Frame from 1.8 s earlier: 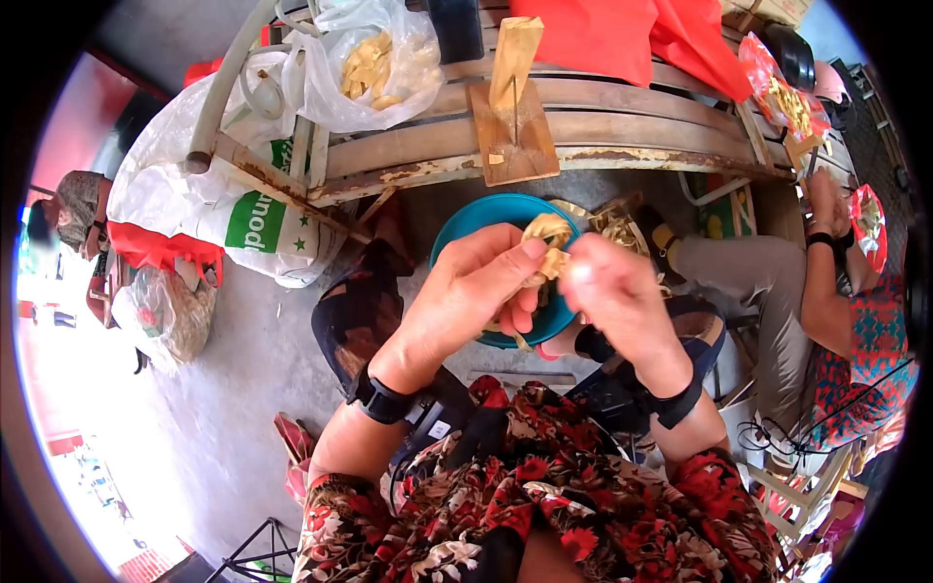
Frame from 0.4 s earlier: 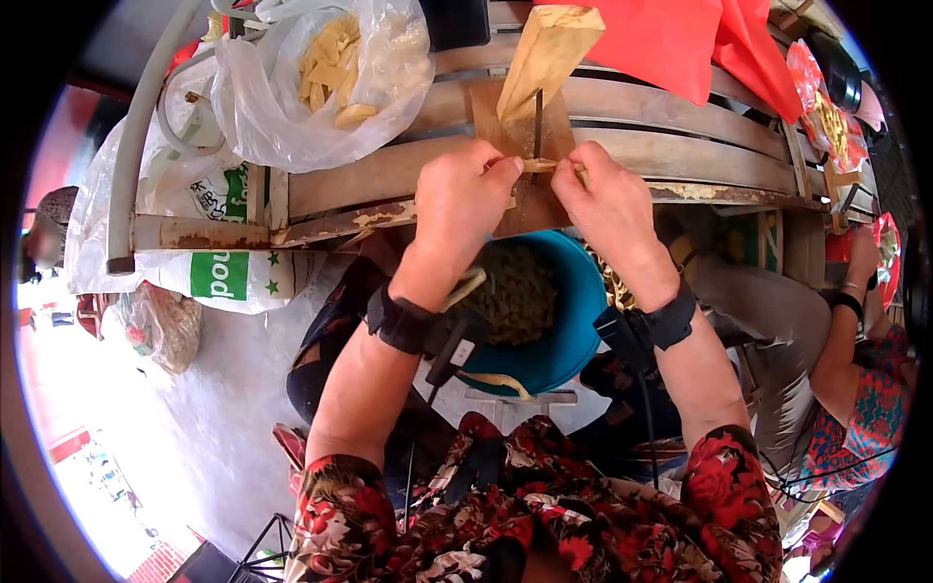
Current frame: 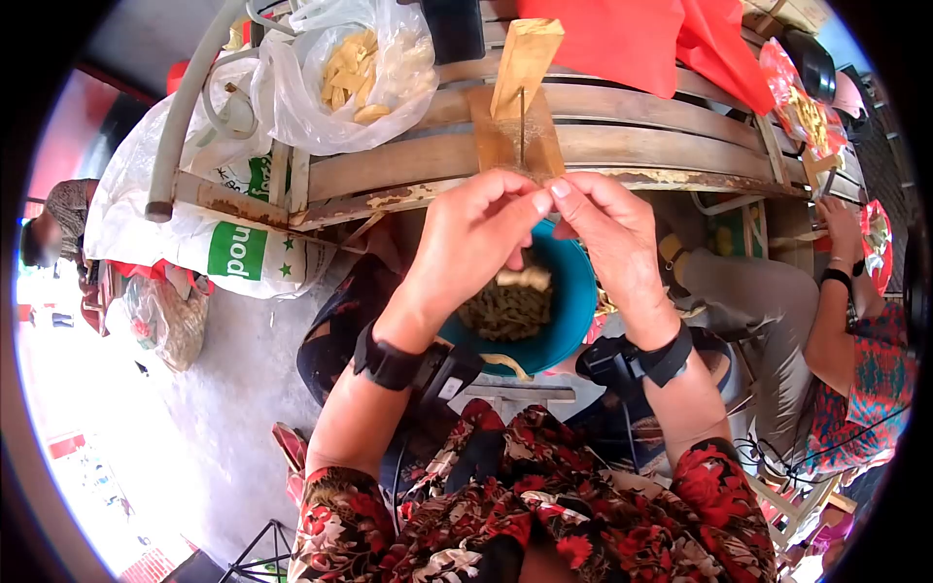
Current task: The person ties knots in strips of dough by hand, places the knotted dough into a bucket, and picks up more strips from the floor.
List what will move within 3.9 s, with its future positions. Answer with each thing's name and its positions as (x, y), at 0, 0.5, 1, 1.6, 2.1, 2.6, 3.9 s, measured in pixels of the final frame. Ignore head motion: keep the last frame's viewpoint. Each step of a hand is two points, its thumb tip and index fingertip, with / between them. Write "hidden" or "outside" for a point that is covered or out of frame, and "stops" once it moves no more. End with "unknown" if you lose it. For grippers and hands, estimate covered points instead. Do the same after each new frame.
long yellow dough strip: (525, 274) (509, 351) (551, 342) (542, 345) (572, 391) (525, 149) (521, 382)
left hand: (543, 206)/(539, 203) (485, 342)/(502, 315) (531, 361)/(540, 334) (546, 360)/(536, 381) (528, 370)/(525, 355) (501, 152)/(486, 160) (512, 373)/(521, 333)
right hand: (568, 181)/(553, 195) (574, 334)/(560, 338) (562, 351)/(581, 289) (562, 373)/(563, 388) (551, 359)/(537, 389) (553, 150)/(560, 148) (567, 348)/(548, 370)

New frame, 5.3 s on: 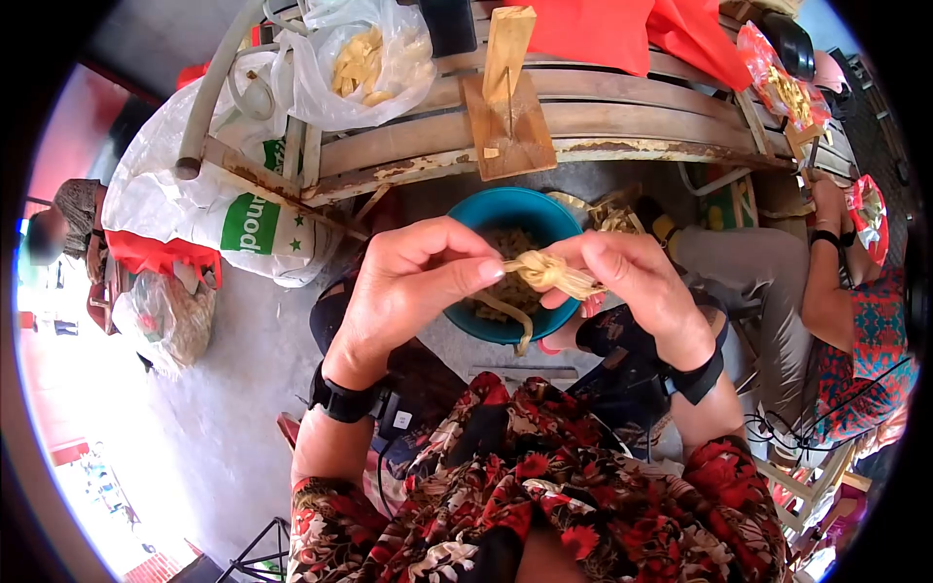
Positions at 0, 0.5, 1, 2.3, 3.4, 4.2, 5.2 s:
long yellow dough strip: (539, 271) (507, 189) (479, 204) (533, 249) (539, 244) (464, 207) (505, 232)
left hand: (495, 269)/(490, 262) (482, 189)/(482, 178) (482, 118)/(469, 122) (526, 248)/(536, 211) (504, 249)/(499, 243) (480, 109)/(468, 118) (506, 211)/(505, 199)
right hand: (594, 237)/(552, 267) (544, 191)/(550, 215) (544, 124)/(550, 127) (548, 246)/(558, 195) (565, 213)/(537, 255) (542, 120)/(549, 125) (541, 210)/(545, 192)

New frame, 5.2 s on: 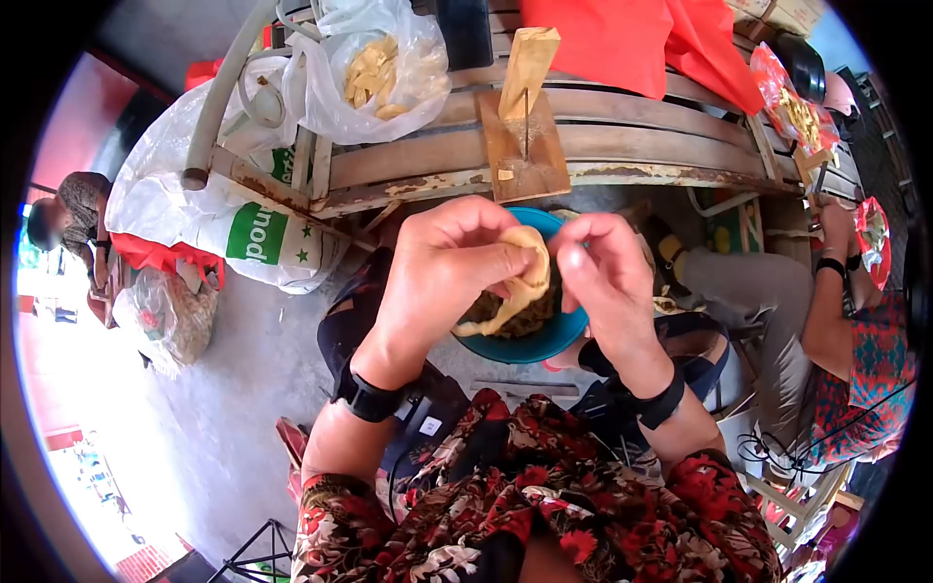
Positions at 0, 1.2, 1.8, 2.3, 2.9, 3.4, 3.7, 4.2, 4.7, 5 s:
long yellow dough strip: (525, 273) (548, 298) (528, 200) (529, 150) (551, 252) (627, 355) (607, 414) (621, 389) (597, 397) (610, 376)
left hand: (526, 252)/(526, 238) (501, 291)/(500, 283) (503, 194)/(496, 196) (519, 154)/(513, 168) (528, 291)/(532, 280) (605, 362)/(597, 357) (611, 416)/(618, 390) (609, 394)/(621, 369) (592, 390)/(609, 394) (607, 382)/(602, 373)
right hand: (562, 253)/(566, 233) (625, 292)/(587, 318) (559, 202)/(562, 220) (551, 144)/(557, 167) (676, 189)/(647, 196) (738, 351)/(709, 339) (649, 387)/(623, 397) (635, 389)/(652, 338) (621, 410)/(636, 364) (630, 413)/(601, 427)

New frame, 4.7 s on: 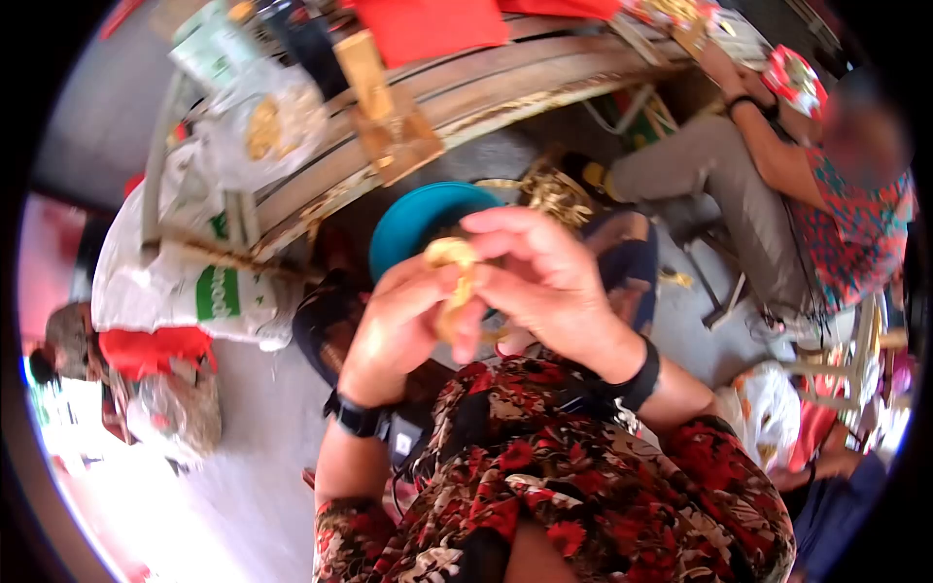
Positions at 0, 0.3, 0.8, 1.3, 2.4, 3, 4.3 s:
long yellow dough strip: (453, 274) (478, 260) (532, 312) (438, 227) (411, 155) (436, 236) (455, 257)
left hand: (443, 268)/(480, 274) (482, 268)/(486, 268) (494, 302)/(492, 284) (416, 228)/(406, 221) (372, 188)/(393, 205) (425, 224)/(431, 216) (414, 265)/(411, 258)
right hand: (479, 277)/(473, 228) (503, 282)/(501, 317) (525, 261)/(496, 308) (462, 224)/(479, 254) (453, 109)/(447, 124) (450, 211)/(451, 217) (502, 234)/(472, 256)

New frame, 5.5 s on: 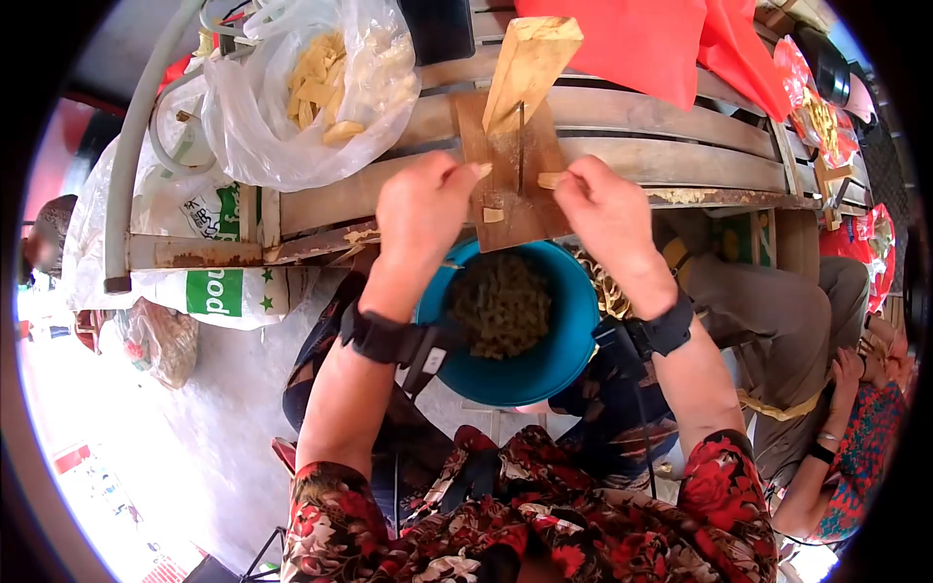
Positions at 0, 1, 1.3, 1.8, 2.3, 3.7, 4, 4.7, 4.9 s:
long yellow dough strip: (480, 171) (551, 519) (543, 483) (563, 503) (569, 508) (563, 486) (547, 519) (500, 514) (496, 504)
left hand: (476, 167)/(457, 179) (562, 534)/(566, 490) (561, 498)/(556, 477) (548, 497)/(576, 463) (548, 521)/(534, 505) (511, 521)/(537, 501) (517, 506)/(526, 488) (489, 528)/(510, 493) (495, 518)/(499, 497)
right hand: (561, 177)/(571, 185) (590, 487)/(563, 495) (571, 501)/(605, 464) (594, 518)/(619, 456) (612, 508)/(597, 520) (569, 494)/(546, 482) (539, 527)/(524, 520) (505, 539)/(521, 520) (526, 533)/(533, 521)

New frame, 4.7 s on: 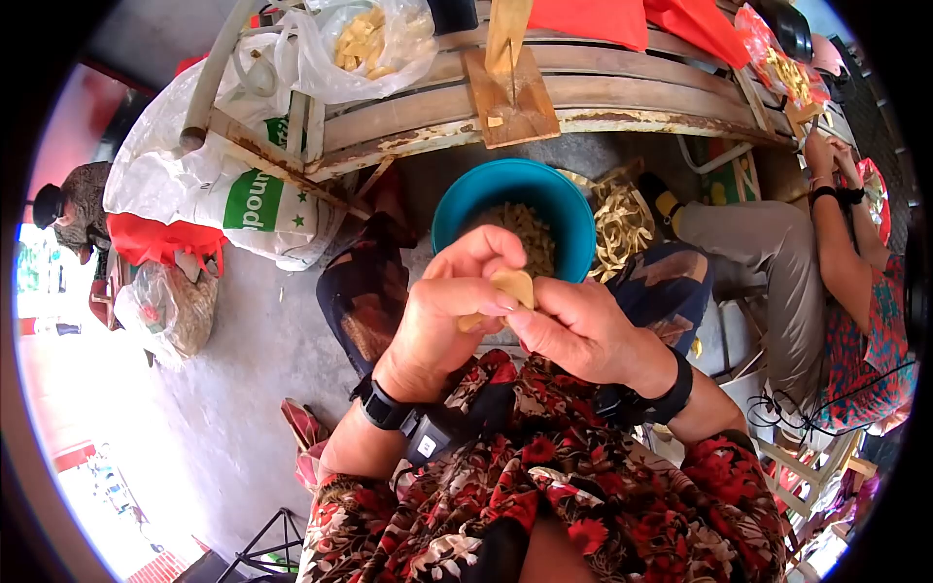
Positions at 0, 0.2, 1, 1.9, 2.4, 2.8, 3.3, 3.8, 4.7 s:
long yellow dough strip: (507, 291) (503, 285) (558, 285) (515, 111) hidden hidden hidden hidden hidden
long yellow dough strip: hidden hidden hidden hidden hidden (607, 300) (607, 300) (636, 274) (670, 304)
left hand: (497, 302)/(515, 255) (503, 297)/(506, 295) (527, 274)/(514, 301) (494, 114)/(486, 124) (475, 210)/(475, 218) (508, 241)/(503, 248) (508, 260)/(504, 265) (511, 258)/(506, 262) (535, 256)/(532, 262)
right hand: (514, 322)/(531, 325) (535, 307)/(543, 321) (594, 289)/(604, 285) (539, 107)/(549, 122) (686, 209)/(680, 220) (635, 304)/(631, 306) (622, 286)/(620, 296) (653, 264)/(645, 265) (666, 326)/(662, 325)

